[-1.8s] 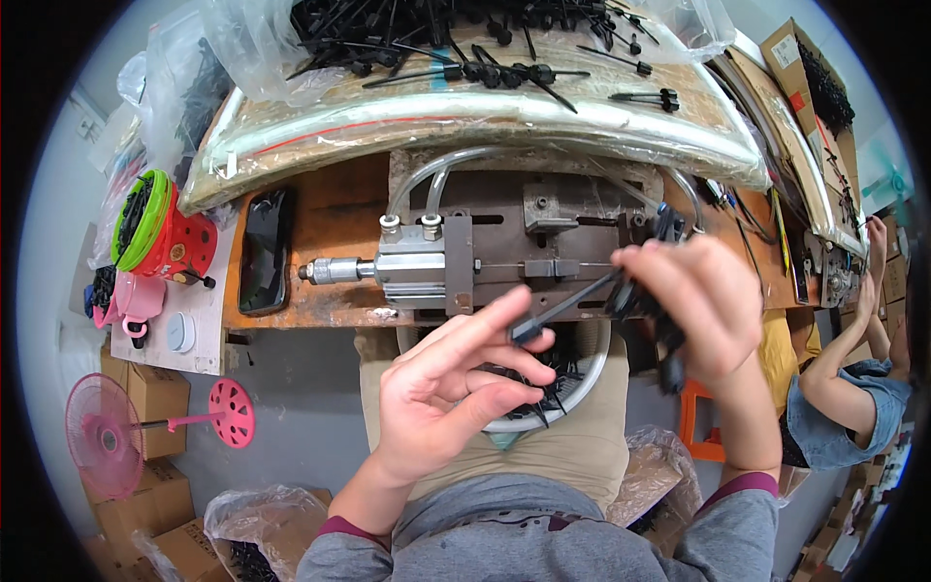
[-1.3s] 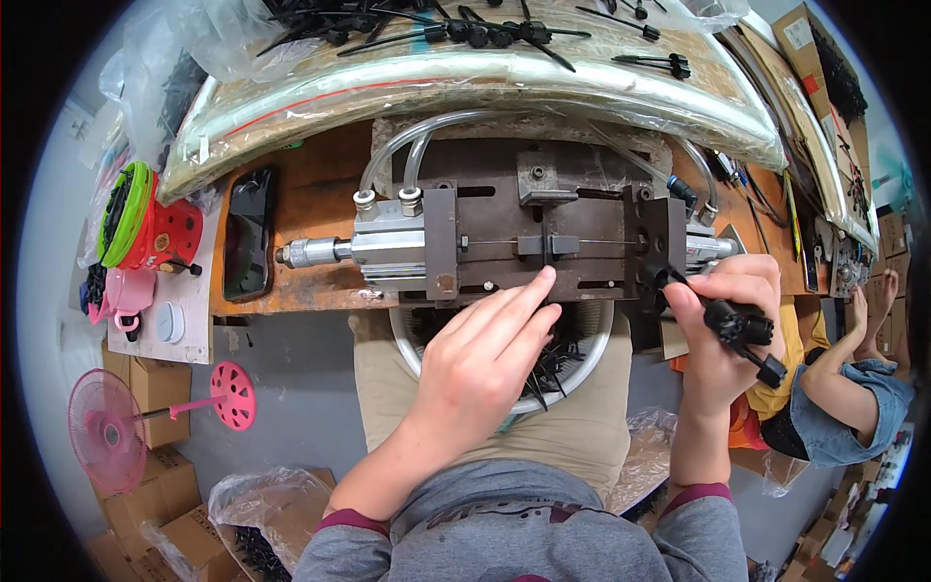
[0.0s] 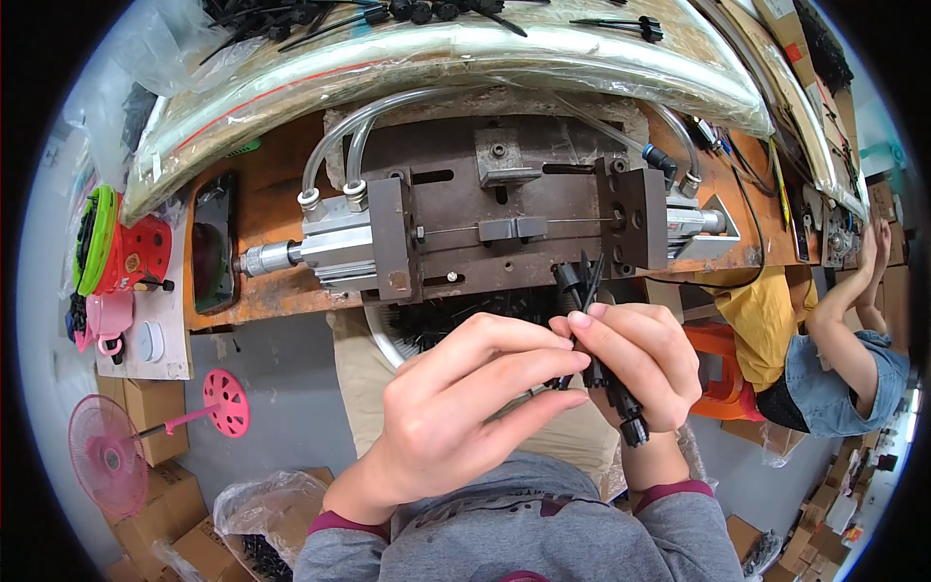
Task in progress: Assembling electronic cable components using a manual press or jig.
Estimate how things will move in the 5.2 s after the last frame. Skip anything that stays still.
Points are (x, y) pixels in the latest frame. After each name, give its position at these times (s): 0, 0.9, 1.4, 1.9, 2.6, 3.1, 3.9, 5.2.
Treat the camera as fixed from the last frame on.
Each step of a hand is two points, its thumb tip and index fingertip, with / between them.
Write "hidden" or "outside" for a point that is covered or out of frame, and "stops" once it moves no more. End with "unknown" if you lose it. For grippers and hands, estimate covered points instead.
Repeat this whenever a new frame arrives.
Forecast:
bunch of black cable ties: (599, 356) (676, 332) (660, 324) (668, 302) (656, 352) (604, 336) (676, 334) (694, 340)
black cable tie: (564, 371) (513, 221) (514, 262) hidden hidden hidden hidden hidden
black cable tie: hidden hidden (594, 364) (530, 307) (514, 224) (516, 253) hidden hidden
left hand: (573, 403)/(579, 350) (520, 311)/(519, 282) (565, 406)/(584, 362) (527, 390)/(528, 348) (515, 304)/(516, 283) (571, 388)/(582, 351) (520, 312)/(522, 282) (525, 311)/(523, 283)
right hand: (571, 350)/(578, 315) (617, 333)/(653, 311) (621, 352)/(626, 327) (675, 309)/(683, 289) (618, 342)/(638, 328) (585, 360)/(584, 326) (659, 331)/(677, 299) (666, 329)/(698, 306)

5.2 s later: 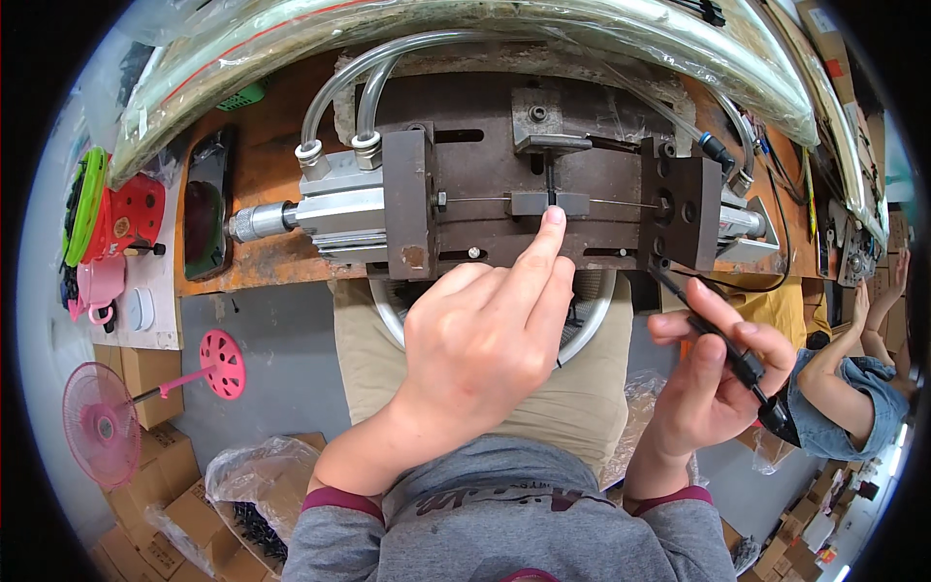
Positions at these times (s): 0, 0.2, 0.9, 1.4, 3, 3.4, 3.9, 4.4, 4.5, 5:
black cable tie: hidden hidden (605, 292) (552, 191) hidden hidden hidden hidden hidden hidden
black cable tie: hidden hidden (679, 394) (737, 369) (551, 211) (536, 240) hidden hidden hidden hidden
bunch of black cable ties: hidden hidden hidden hidden hidden hidden hidden outside outside (712, 75)
left hand: (552, 298)/(554, 267) (552, 299)/(555, 268) (575, 367)/(593, 326) (547, 299)/(555, 267) (536, 428)/(547, 376) (529, 421)/(540, 370) (522, 420)/(536, 376) (524, 418)/(538, 377) (524, 415)/(539, 376) (547, 398)/(550, 358)
right hand: (709, 341)/(743, 319) (675, 348)/(718, 331) (655, 340)/(655, 313) (741, 484)/(781, 266) (548, 294)/(558, 272) (578, 25)/outside outside outside outside (682, 45)/(638, 39)

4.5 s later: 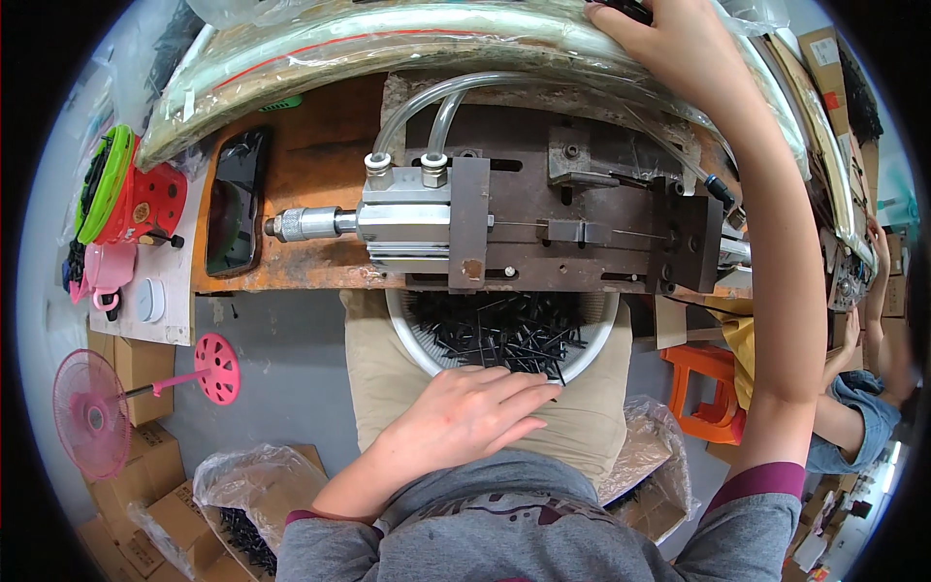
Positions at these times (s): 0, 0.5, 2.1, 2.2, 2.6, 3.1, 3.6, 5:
bunch of black cable ties: (628, 10) (724, 133) (654, 361) (656, 361) (656, 365) (648, 364) (639, 367) (630, 366)
black cable tie: hidden hidden (561, 277) (563, 276) (569, 226) (581, 222) stops
left hand: (538, 425)/(554, 388) (566, 405)/(573, 367) (551, 363)/(559, 322) (551, 358)/(560, 320) (561, 320)/(568, 290) (569, 315)/(577, 286) (562, 315)/(570, 285) (560, 315)/(570, 286)
right hand: (600, 10)/(616, 7) (704, 111)/(667, 98) (649, 351)/(631, 339) (650, 351)/(633, 339) (657, 349)/(640, 336) (641, 348)/(625, 341) (626, 352)/(612, 345) (602, 363)/(593, 353)

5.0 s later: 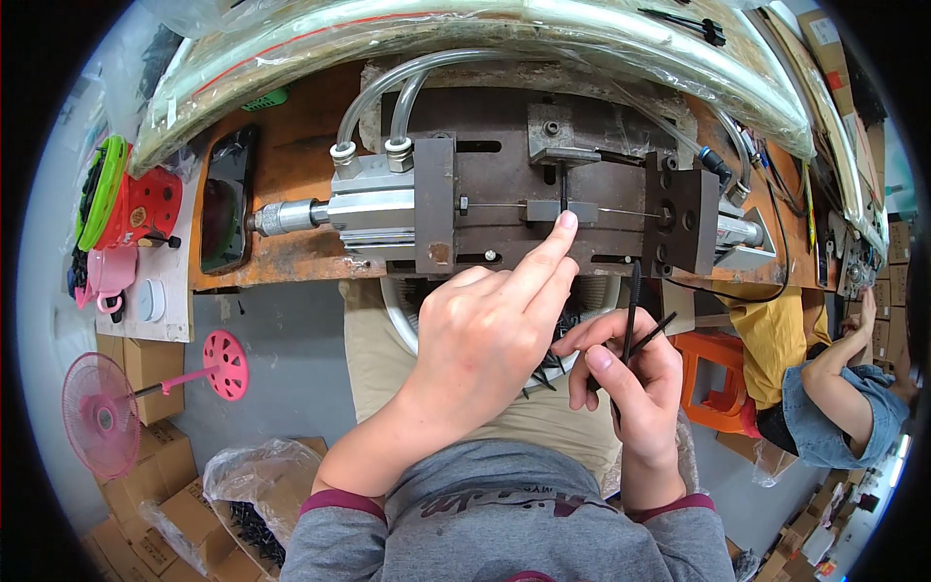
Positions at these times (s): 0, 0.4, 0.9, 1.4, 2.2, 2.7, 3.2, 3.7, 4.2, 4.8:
bunch of black cable ties: (623, 354) (623, 354) (620, 353) (623, 356) (682, 348) (679, 338) (647, 343) (632, 343) (670, 336) (675, 348)
black cable tie: (564, 202) (564, 202) (565, 201) (565, 201) (564, 200) (563, 204) (563, 232) hidden hidden hidden
black cable tie: hidden hidden hidden hidden hidden hidden hidden hidden (547, 352) (565, 223)
left hand: (548, 300)/(557, 269) (549, 300)/(558, 269) (547, 300)/(556, 270) (548, 300)/(557, 268) (555, 301)/(562, 271) (552, 300)/(558, 270) (600, 377)/(623, 321) (585, 363)/(608, 327) (552, 373)/(551, 334) (558, 316)/(569, 280)
right hand: (592, 351)/(583, 340) (589, 352)/(581, 342) (586, 351)/(579, 343) (588, 353)/(581, 345) (693, 332)/(676, 318) (697, 322)/(671, 308) (638, 328)/(622, 311) (633, 336)/(590, 304) (695, 318)/(660, 310) (709, 332)/(661, 333)

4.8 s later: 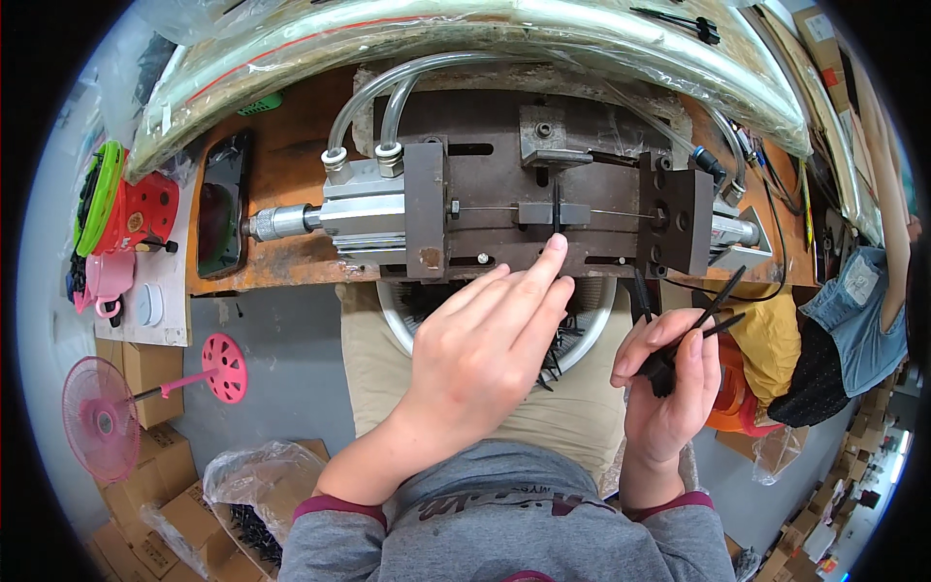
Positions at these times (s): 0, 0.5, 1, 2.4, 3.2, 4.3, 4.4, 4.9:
bunch of black cable ties: (669, 349) (667, 345) (652, 339) (675, 364) (654, 340) (629, 333) (624, 335) hidden
black cable tie: (557, 226) (555, 208) (554, 272) hidden hidden hidden hidden hidden
black cable tie: hidden hidden hidden hidden hidden (462, 341) (464, 349) (522, 437)
left hand: (552, 319)/(562, 283) (549, 303)/(552, 273) (587, 404)/(604, 364) (541, 305)/(548, 276) (546, 302)/(552, 271) (535, 393)/(512, 325) (550, 409)/(539, 340) (560, 380)/(571, 348)
right hand: (703, 333)/(655, 335) (678, 330)/(634, 322) (675, 314)/(640, 320) (664, 372)/(651, 310) (652, 341)/(653, 269) (624, 336)/(605, 282) (618, 336)/(597, 282) (646, 378)/(658, 288)

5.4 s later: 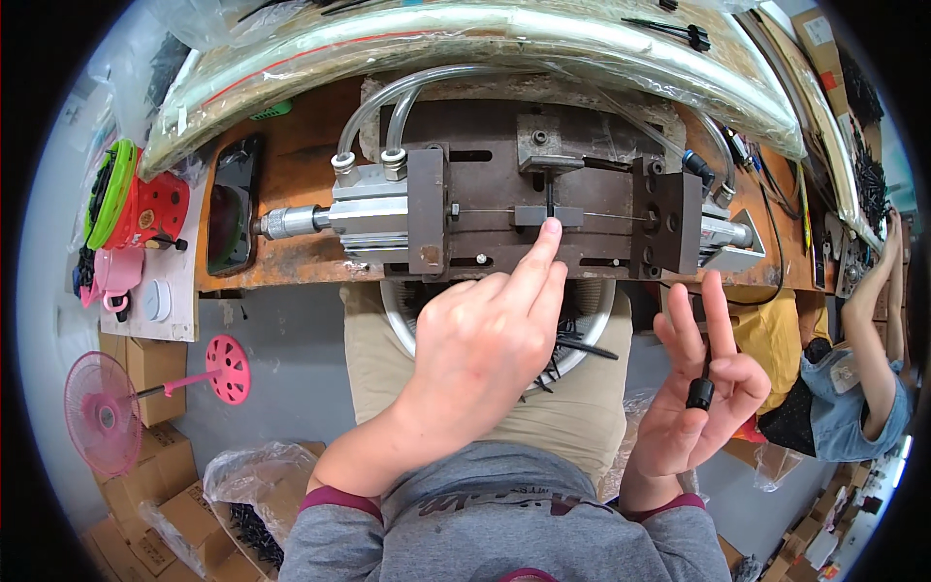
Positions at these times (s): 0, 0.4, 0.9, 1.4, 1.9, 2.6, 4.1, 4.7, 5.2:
black cable tie: (579, 345) (586, 337) (543, 336) (492, 334) (554, 403) (564, 408) (522, 343) (537, 356) (529, 359)
black cable tie: (704, 364) (667, 307) (551, 241) (544, 203) hidden hidden hidden hidden hidden
left hand: (537, 306)/(545, 276) (541, 304)/(544, 276) (536, 399)/(520, 326) (486, 382)/(500, 284) (557, 441)/(560, 402) (566, 450)/(568, 416) (507, 433)/(516, 404) (502, 449)/(507, 423) (498, 445)/(504, 421)
right hand: (699, 420)/(718, 344) (611, 365)/(657, 327) (549, 315)/(558, 293) (565, 293)/(570, 271) unknown

